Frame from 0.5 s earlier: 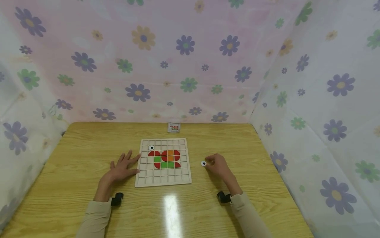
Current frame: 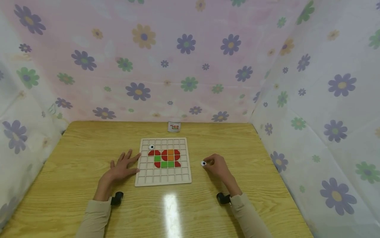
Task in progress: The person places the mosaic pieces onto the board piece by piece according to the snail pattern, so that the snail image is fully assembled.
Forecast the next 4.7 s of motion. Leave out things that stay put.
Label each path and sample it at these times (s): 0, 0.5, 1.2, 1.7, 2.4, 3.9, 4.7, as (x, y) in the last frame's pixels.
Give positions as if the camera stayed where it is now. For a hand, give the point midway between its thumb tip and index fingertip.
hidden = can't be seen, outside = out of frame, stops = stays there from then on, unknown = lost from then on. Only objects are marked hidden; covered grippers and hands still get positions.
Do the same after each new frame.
white round eye piece with black pupil: (204, 163) (202, 164) (197, 164) (185, 161) (169, 151) (158, 147) (158, 147)
right hand: (207, 165) (206, 166) (201, 165) (190, 161) (173, 151) (161, 145) (161, 145)

